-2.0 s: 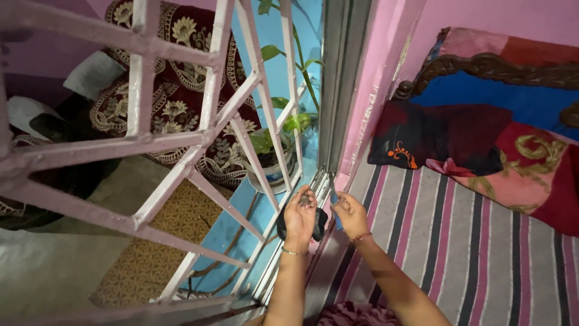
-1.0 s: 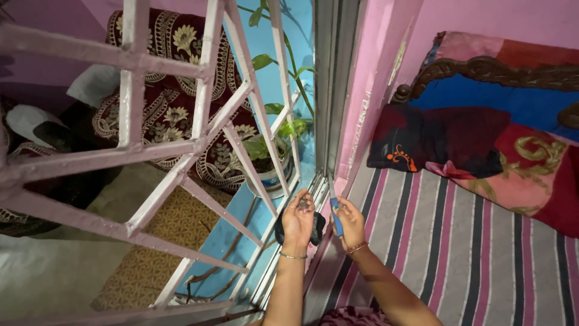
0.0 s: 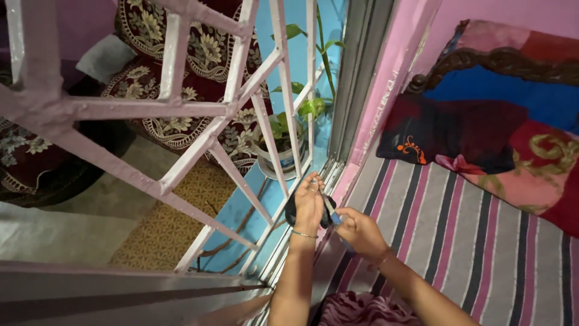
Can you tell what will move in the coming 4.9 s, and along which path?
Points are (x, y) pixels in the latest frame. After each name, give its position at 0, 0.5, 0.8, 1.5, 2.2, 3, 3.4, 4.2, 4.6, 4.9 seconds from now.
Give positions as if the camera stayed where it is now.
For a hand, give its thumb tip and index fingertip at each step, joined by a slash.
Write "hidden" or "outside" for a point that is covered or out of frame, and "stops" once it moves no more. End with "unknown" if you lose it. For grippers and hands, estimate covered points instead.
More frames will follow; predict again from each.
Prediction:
black and grey cloth: (295, 210) (295, 210) (295, 210) (295, 210) (282, 268) (300, 263) (284, 286) (251, 310) (246, 312) (246, 309)
blue-handled knife: (332, 213) (358, 183) (361, 185) (324, 184) (298, 219) (304, 220) (292, 230) (277, 249) (274, 251) (275, 243)
small clump of grey debris: (314, 186) (314, 188) (313, 197) (295, 287) hidden hidden hidden hidden hidden hidden
left hand: (318, 182)/(316, 173) (307, 179)/(313, 178) (306, 184)/(312, 185) (283, 275)/(290, 278) (260, 308)/(267, 299) (294, 254)/(301, 254) (277, 278)/(282, 273) (255, 299)/(263, 292) stops
right hand: (338, 228)/(334, 215) (375, 194)/(361, 181) (382, 189)/(366, 183) (336, 177)/(323, 186) (313, 211)/(294, 227) (317, 217)/(299, 231) (303, 227)/(284, 243) (290, 245)/(271, 262) (286, 245)/(269, 265) (288, 240)/(273, 256)

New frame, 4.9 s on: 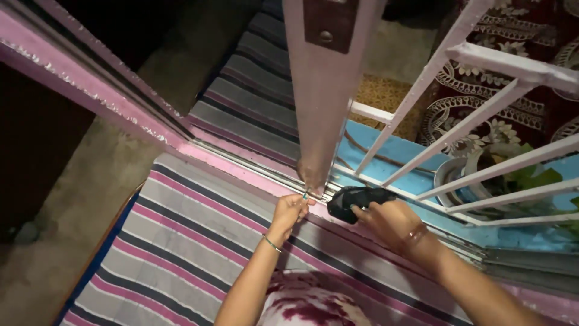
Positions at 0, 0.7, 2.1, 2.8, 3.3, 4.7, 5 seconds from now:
black and grey cloth: (355, 199) (366, 208) (353, 201) (368, 205) (359, 199) (428, 234) (433, 235)
blue-handled knife: (364, 209) (383, 217) hidden hidden hidden (455, 265) (457, 259)
left hand: (305, 200)/(312, 205) (306, 203)/(313, 208) (306, 199)/(311, 204) (306, 199)/(312, 204) (305, 200)/(311, 205) (314, 210)/(319, 217) (318, 212)/(324, 219)
right hand: (370, 223)/(351, 209) (390, 230)/(374, 221) (356, 218)/(345, 207) (379, 237)/(363, 217) (366, 222)/(353, 209) (472, 279)/(438, 254) (472, 266)/(468, 258)

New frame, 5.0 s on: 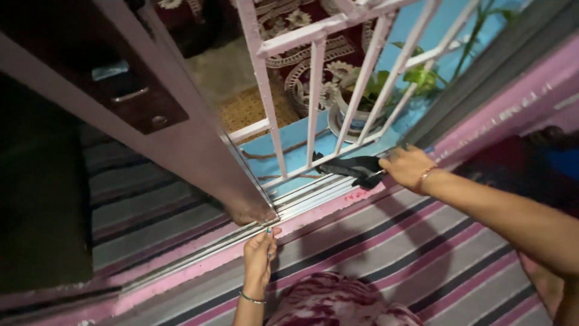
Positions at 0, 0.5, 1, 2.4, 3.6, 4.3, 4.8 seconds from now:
black and grey cloth: (355, 168) (353, 175) (344, 172) (367, 178) (335, 179) (325, 197) (361, 177)
blue-handled knife: (380, 170) (382, 166) (366, 170) (388, 186) (353, 190) (292, 229) (404, 178)
left hand: (269, 230)/(279, 230) (265, 233)/(275, 235) (273, 239)/(282, 239) (265, 243)/(273, 241) (268, 236)/(277, 236) (275, 243)/(280, 240) (277, 246)/(284, 244)
right hand: (391, 166)/(385, 163) (378, 170)/(385, 162) (356, 165)/(361, 174) (390, 171)/(397, 189) (340, 189)/(349, 200) (285, 234)/(288, 235) (388, 178)/(394, 193)

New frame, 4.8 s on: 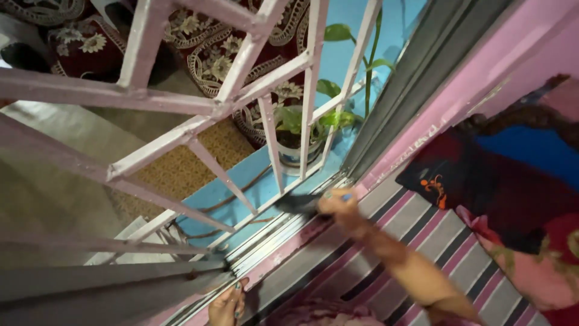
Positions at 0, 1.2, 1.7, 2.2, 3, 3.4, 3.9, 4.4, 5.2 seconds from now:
black and grey cloth: (301, 204) (316, 193) (323, 190) (325, 184) (323, 185) (306, 189) (281, 197) (262, 217) (273, 209)
blue-handled knife: (342, 197) (321, 224) (335, 213) (340, 206) (342, 218) (332, 220) (325, 225) (264, 213) (295, 193)
left hand: (240, 289)/(248, 283) (245, 299)/(253, 301) unknown
right hand: (326, 200)/(336, 214) (324, 222)/(320, 217) (326, 223)/(335, 207) (333, 218)/(344, 200) (341, 225)/(341, 204) (333, 229)/(327, 209) (329, 235)/(325, 217) (269, 220)/(267, 206) (294, 201)/(285, 193)

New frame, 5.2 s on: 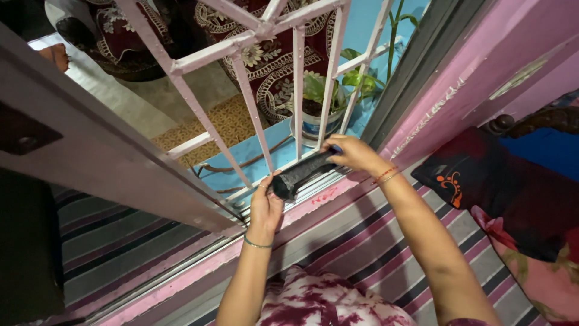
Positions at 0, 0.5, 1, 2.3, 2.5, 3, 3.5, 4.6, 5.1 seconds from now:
black and grey cloth: (303, 172) (316, 175) (324, 172) (324, 172) (324, 172) (324, 172) (324, 172) (320, 166) (325, 166)
blue-handled knife: (332, 150) (341, 184) (372, 218) (336, 187) (342, 179) (318, 192) (326, 188) (328, 177) (330, 175)
small clump of grey debris: hidden hidden (279, 204) (284, 190) (283, 189) (298, 174) (299, 182) (293, 188) (295, 192)
left hand: (268, 176)/(277, 172) (286, 185)/(288, 177) (271, 189)/(275, 188) (284, 178)/(289, 178) (283, 177)/(289, 179) (299, 161)/(308, 160) (300, 170)/(308, 169) (296, 176)/(304, 175) (296, 178)/(306, 176)
right hand: (330, 158)/(323, 149) (347, 191)/(341, 176) (380, 224)/(367, 207) (339, 207)/(341, 196) (340, 198)/(345, 183) (322, 180)/(320, 172) (332, 177)/(335, 168) (326, 185)/(333, 169) (318, 185)/(328, 178)

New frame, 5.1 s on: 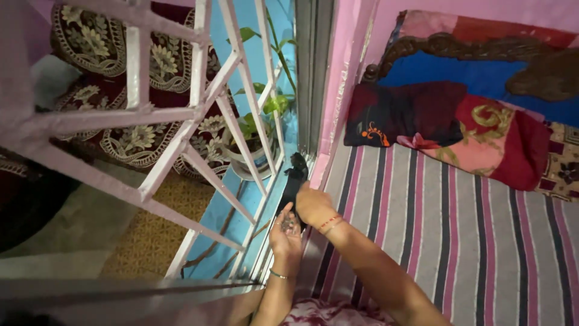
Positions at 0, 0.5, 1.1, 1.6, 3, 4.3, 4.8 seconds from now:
black and grey cloth: (294, 183) (294, 185) (295, 181) (302, 151) (301, 180) (295, 195) (296, 194)
blue-handled knife: (307, 189) (306, 187) (307, 174) (312, 153) (305, 209) (323, 195) (311, 183)
small clump of grey debris: (289, 224) (280, 242) (281, 259) (283, 252) hidden hidden hidden
left hand: (281, 212)/(288, 204) (274, 228)/(281, 220) (275, 245)/(282, 238) (279, 241)/(287, 233) (279, 195)/(282, 194) (275, 208)/(279, 205) (279, 212)/(282, 209)
right hand: (303, 203)/(307, 192) (303, 185)/(306, 173) (305, 172)/(310, 161) (312, 161)/(314, 144) (322, 216)/(300, 204) (330, 206)/(325, 186) (322, 200)/(313, 182)

